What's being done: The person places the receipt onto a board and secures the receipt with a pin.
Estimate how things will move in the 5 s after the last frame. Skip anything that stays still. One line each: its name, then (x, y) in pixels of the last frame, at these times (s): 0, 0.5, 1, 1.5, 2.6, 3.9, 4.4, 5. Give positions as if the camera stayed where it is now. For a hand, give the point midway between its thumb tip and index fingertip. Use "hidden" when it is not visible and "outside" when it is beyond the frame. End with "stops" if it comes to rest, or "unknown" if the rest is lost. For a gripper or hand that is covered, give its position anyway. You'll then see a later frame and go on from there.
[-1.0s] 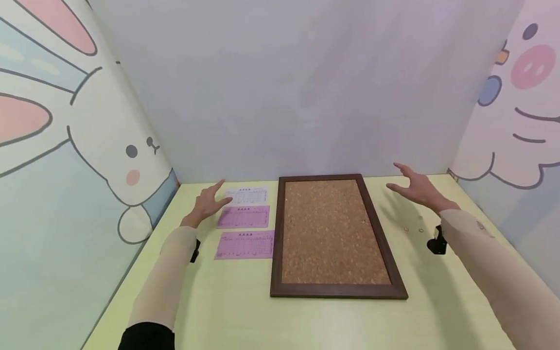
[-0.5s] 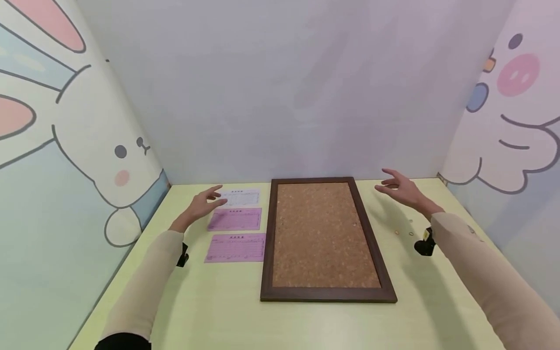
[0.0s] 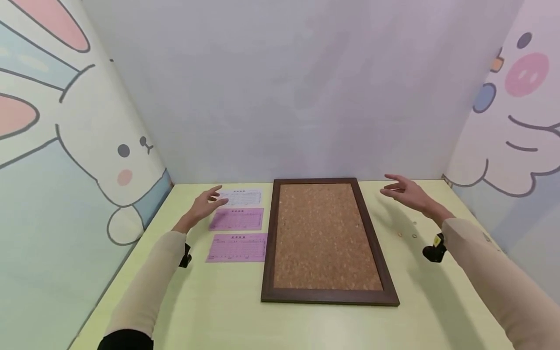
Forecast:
white paper receipt: (240, 197) (240, 197) (240, 197) (240, 197) (239, 196) (237, 197) (236, 190) (237, 184)
left hand: (221, 194) (216, 194) (212, 199) (215, 199) (218, 201) (211, 200) (211, 199) (211, 194)
right hand: (388, 183) (386, 189) (383, 194) (384, 196) (379, 196) (379, 195) stops

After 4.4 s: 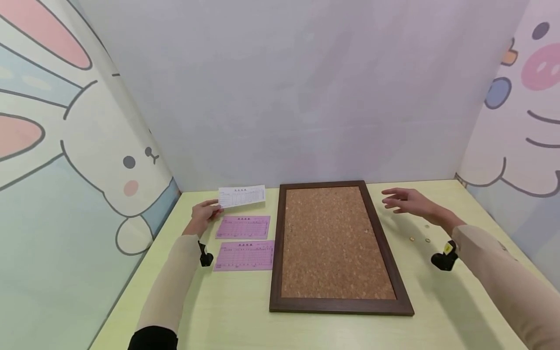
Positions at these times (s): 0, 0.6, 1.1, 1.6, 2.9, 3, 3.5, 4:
white paper receipt: (242, 196) (242, 190) (248, 187) (250, 184) (259, 180) (260, 180) (265, 179) (269, 178)
left hand: (216, 206) (217, 201) (224, 199) (226, 196) (235, 192) (235, 192) (240, 190) (244, 190)
right hand: (389, 198) (385, 195) (383, 194) stops

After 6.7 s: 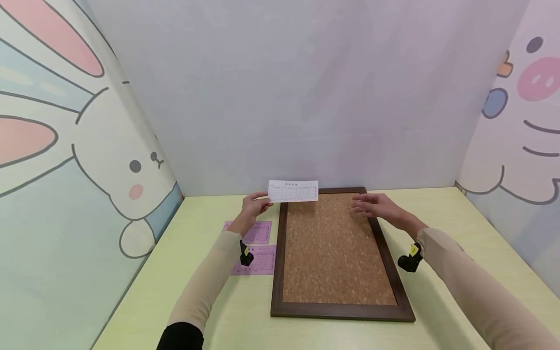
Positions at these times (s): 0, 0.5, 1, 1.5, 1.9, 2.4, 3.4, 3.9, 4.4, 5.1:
white paper receipt: (293, 192) (296, 189) (300, 189) (305, 191) (309, 194) (312, 195) (314, 200) (317, 200) stops
left hand: (269, 198) (271, 196) (275, 196) (279, 198) (283, 200) (285, 202) (288, 201) (289, 202) (290, 203) (294, 203)
right hand: (358, 203) (353, 202) (345, 202) (339, 200) (337, 199) (338, 197) (342, 201) (344, 200) stops

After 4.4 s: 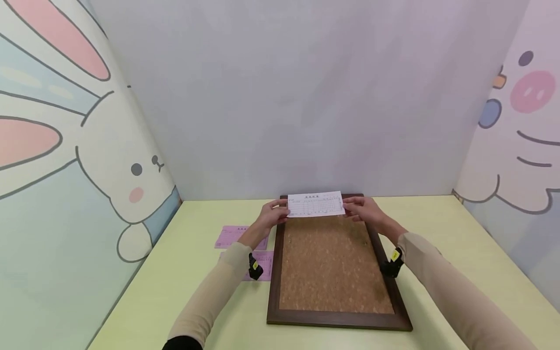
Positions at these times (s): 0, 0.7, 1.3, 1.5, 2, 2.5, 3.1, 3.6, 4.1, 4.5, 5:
white paper receipt: (316, 204) (319, 205) (319, 207) (321, 208) (321, 209) (320, 212) (320, 214) stops
left hand: (289, 208) (293, 208) (295, 209) (296, 209) (296, 210) (295, 212) (295, 213) (296, 213) (295, 213) (297, 215) (299, 217)
right hand: (345, 205) (346, 207) (347, 209) (349, 211) (349, 212) (348, 215) (347, 217) stops

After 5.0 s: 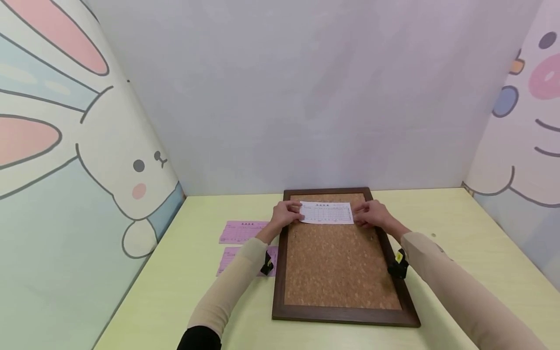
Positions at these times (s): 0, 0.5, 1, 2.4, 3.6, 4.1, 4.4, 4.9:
small copper thumbtack: hidden hidden (416, 247) (416, 247) (409, 242) (402, 242) (403, 239) (410, 239)
right hand: (356, 216) (368, 213) (383, 212) (423, 248) (413, 245) (408, 245) (410, 242) (418, 237)

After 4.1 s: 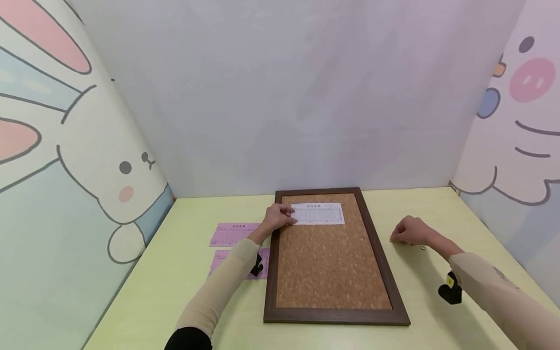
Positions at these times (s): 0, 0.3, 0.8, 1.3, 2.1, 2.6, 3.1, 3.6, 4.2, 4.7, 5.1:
small copper thumbtack: (392, 241) (393, 238) (399, 237) (398, 238) (392, 230) (378, 220) (358, 208) (343, 202) (320, 204) (317, 204) (315, 206)
right hand: (397, 244) (400, 241) (407, 236) (405, 242) (397, 233) (383, 221) (362, 210) (347, 206) (322, 206) stops

